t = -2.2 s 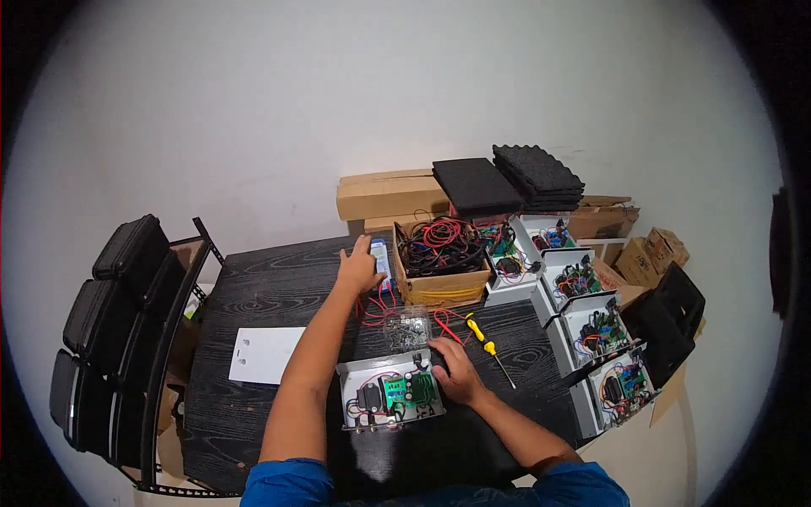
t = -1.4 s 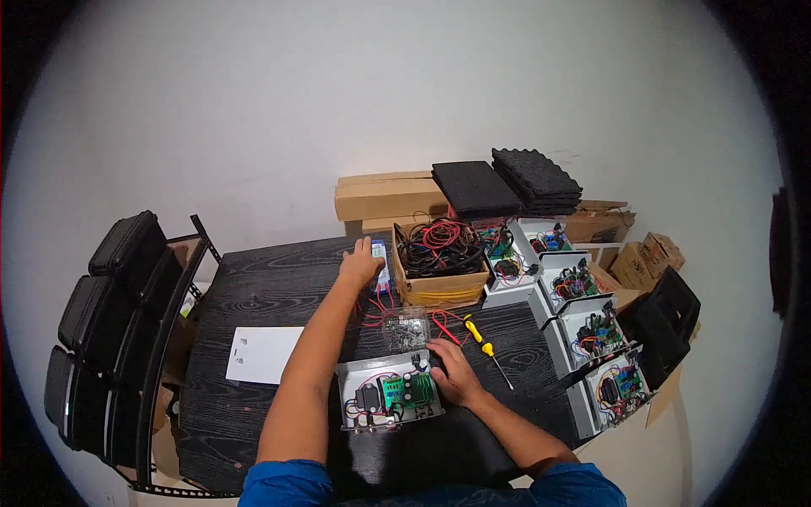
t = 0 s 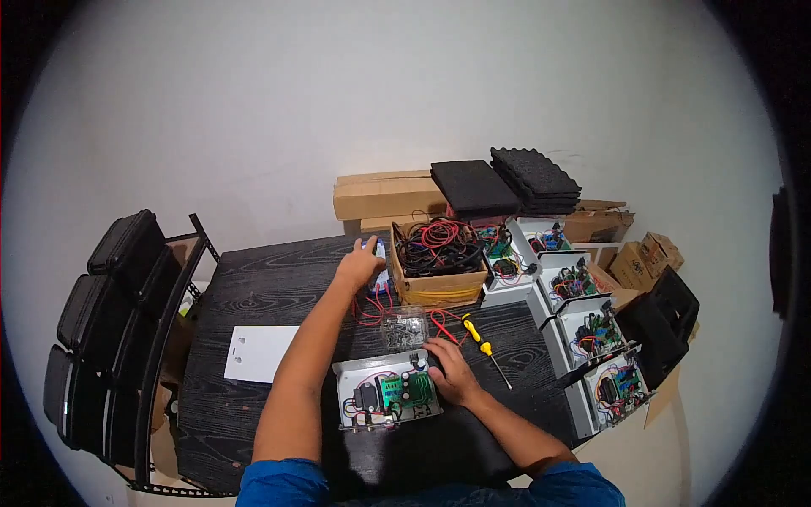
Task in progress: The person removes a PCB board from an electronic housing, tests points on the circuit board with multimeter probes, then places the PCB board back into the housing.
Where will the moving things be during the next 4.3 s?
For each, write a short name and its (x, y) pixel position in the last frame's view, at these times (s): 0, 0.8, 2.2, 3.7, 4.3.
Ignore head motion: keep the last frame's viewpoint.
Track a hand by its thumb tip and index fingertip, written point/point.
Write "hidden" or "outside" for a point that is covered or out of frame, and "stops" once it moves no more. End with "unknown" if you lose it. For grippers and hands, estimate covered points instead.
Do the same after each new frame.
red multimeter probe: (356, 309) (356, 309) (356, 310) (356, 301) (374, 349)
red multimeter probe: (445, 330) (445, 330) (445, 340) (468, 329) (447, 359)
left hand: (377, 268)/(381, 267) (379, 273)/(383, 265) (364, 330)/(361, 315) (353, 309)/(354, 305) (374, 351)/(371, 343)
right hand: (428, 370)/(427, 346) (428, 371)/(427, 344) (438, 365)/(445, 344) (459, 342)/(461, 338) (442, 360)/(441, 357)

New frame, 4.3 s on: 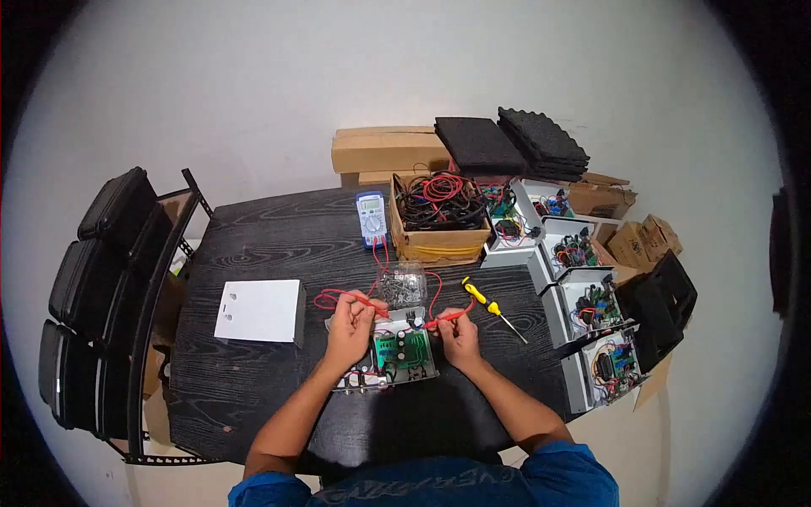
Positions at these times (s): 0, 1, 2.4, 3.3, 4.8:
red multimeter probe: (370, 305) (363, 310) (368, 325) (360, 328) (362, 329)
left hand: (370, 307)/(367, 299) (367, 313)/(363, 307) (378, 332)/(383, 329) stops
right hand: (440, 320)/(439, 317) (436, 322)/(437, 318) (428, 329)/(429, 324) (431, 335)/(426, 329) (428, 334)/(426, 330)

